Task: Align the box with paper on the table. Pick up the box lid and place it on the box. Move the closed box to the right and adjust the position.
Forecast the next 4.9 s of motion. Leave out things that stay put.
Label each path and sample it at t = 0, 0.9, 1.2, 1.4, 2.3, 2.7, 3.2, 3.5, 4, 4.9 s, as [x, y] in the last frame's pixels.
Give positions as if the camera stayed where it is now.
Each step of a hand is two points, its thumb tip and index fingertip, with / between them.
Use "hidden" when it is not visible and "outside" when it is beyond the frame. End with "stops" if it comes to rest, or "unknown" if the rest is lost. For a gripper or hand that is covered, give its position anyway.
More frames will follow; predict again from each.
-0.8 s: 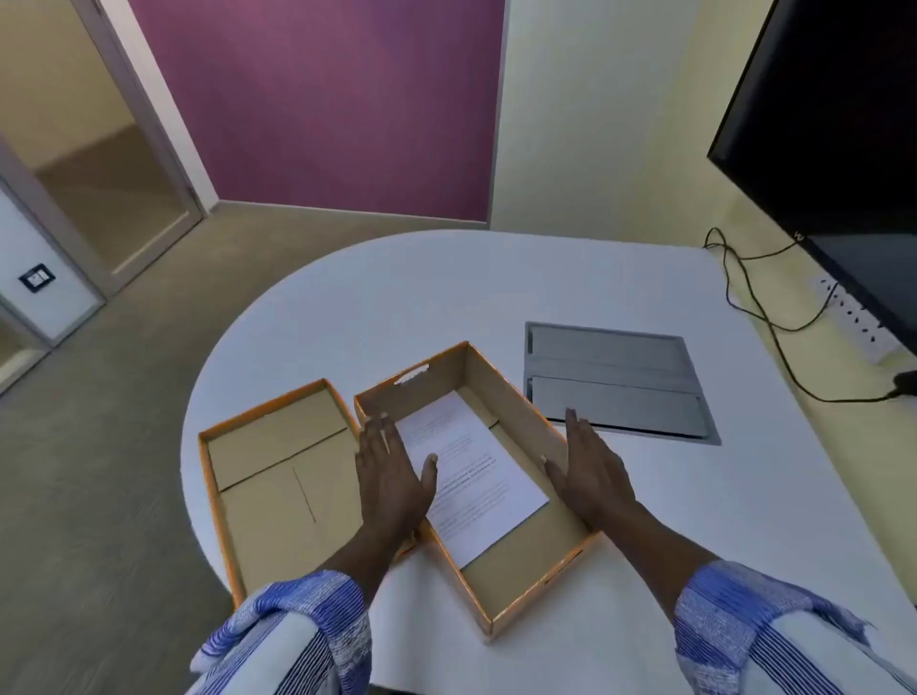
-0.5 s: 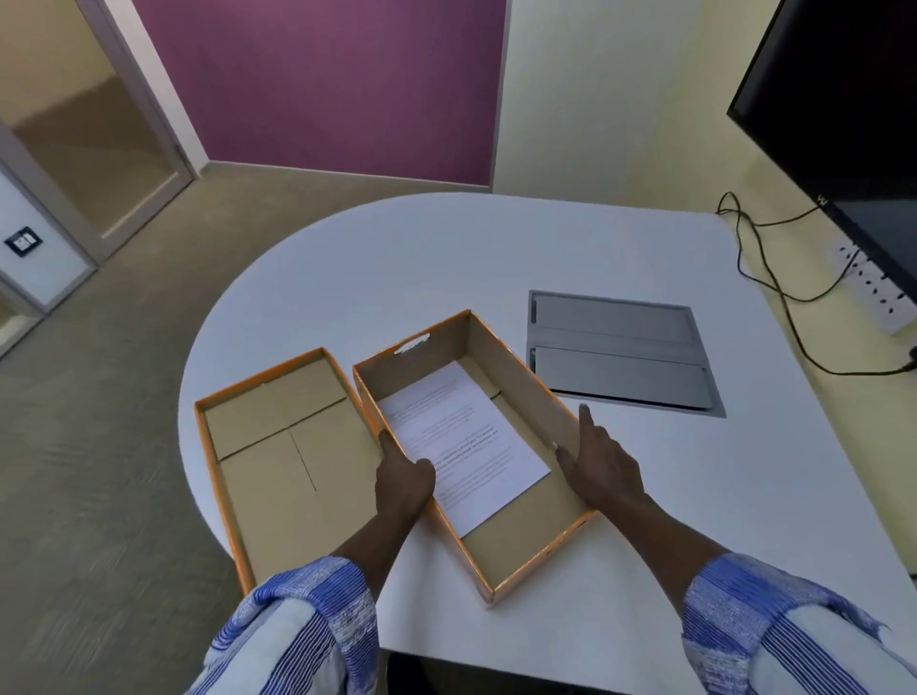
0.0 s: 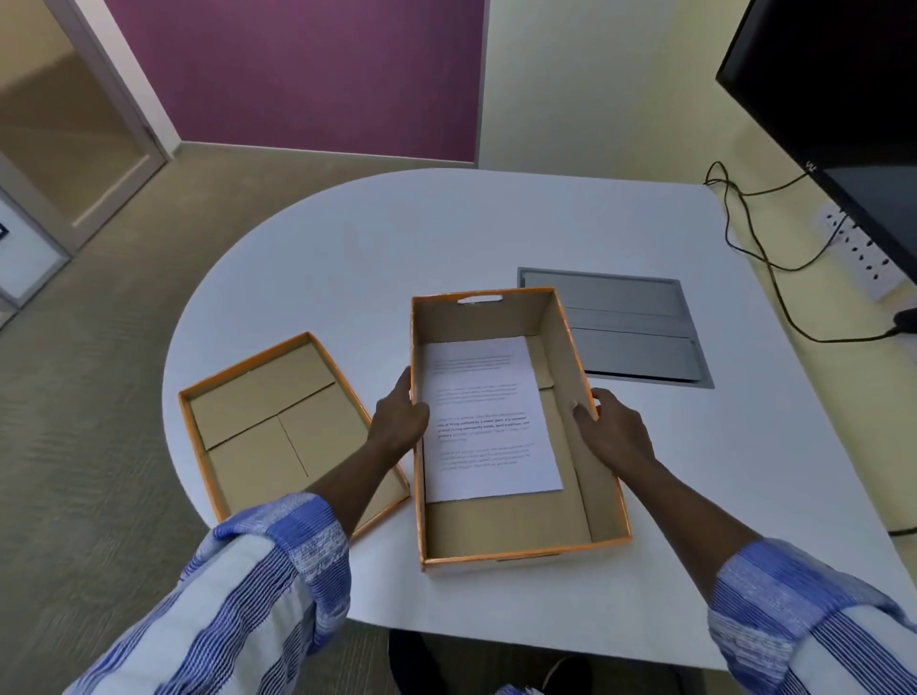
orange cardboard box base with paper: [509, 427] [499, 445] stops
glossy orange box lid: [284, 437] [284, 437] [284, 437] [284, 437] [250, 401] [270, 364] [473, 362] [543, 409] [536, 410] [526, 454]
left hand: [420, 404]/[415, 361] [422, 396]/[402, 389] [305, 417]/[286, 416] [248, 459]/[213, 457] [171, 401]/[223, 423] [243, 390]/[276, 410] [370, 351]/[384, 378] [465, 354]/[455, 369] [469, 378]/[448, 383] [458, 458]/[429, 456]
right hand: [575, 403]/[591, 393] [549, 413]/[585, 381] [389, 392]/[411, 349] [334, 431]/[354, 381] [210, 414]/[231, 413] [260, 315]/[263, 321] [554, 301]/[540, 323] [616, 399]/[619, 399] [598, 412]/[612, 405] [597, 483]/[616, 485]

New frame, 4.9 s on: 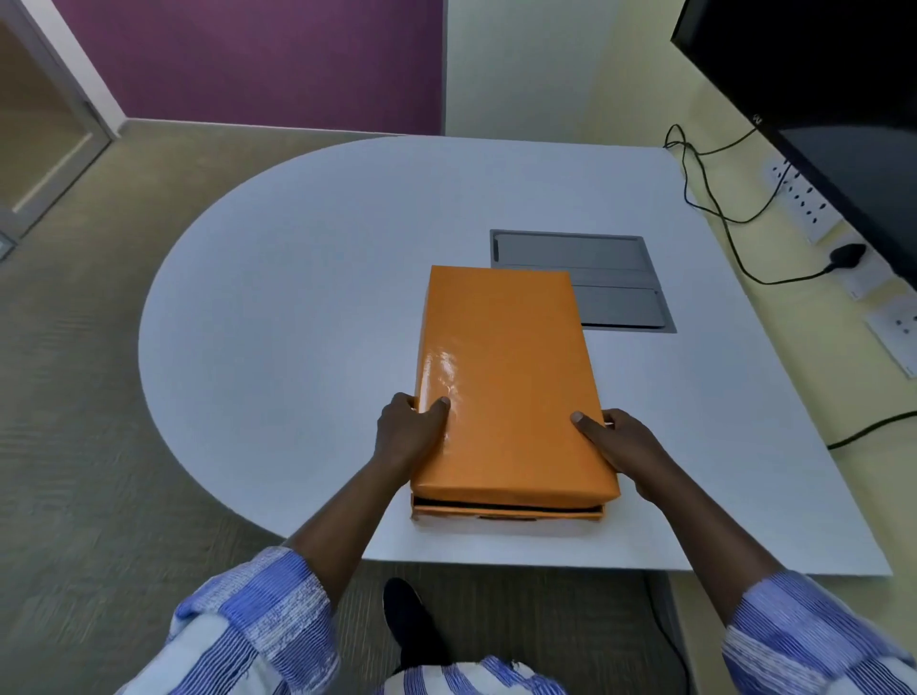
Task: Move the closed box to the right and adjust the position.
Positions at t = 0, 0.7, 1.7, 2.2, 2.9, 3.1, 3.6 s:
glossy orange box lid: [509, 384] [513, 402] [506, 404] [505, 402] [577, 395] [658, 399] [732, 418]
left hand: [444, 395]/[416, 399] [493, 494]/[439, 449] [482, 371]/[445, 322] [455, 352]/[416, 317] [505, 346]/[530, 357] [592, 347]/[597, 362] [667, 368]/[689, 386]
right hand: [574, 409]/[591, 414] [572, 489]/[589, 465] [515, 359]/[552, 325] [556, 344]/[600, 332] [650, 345]/[645, 373] [743, 349]/[730, 380] [808, 384]/[841, 386]

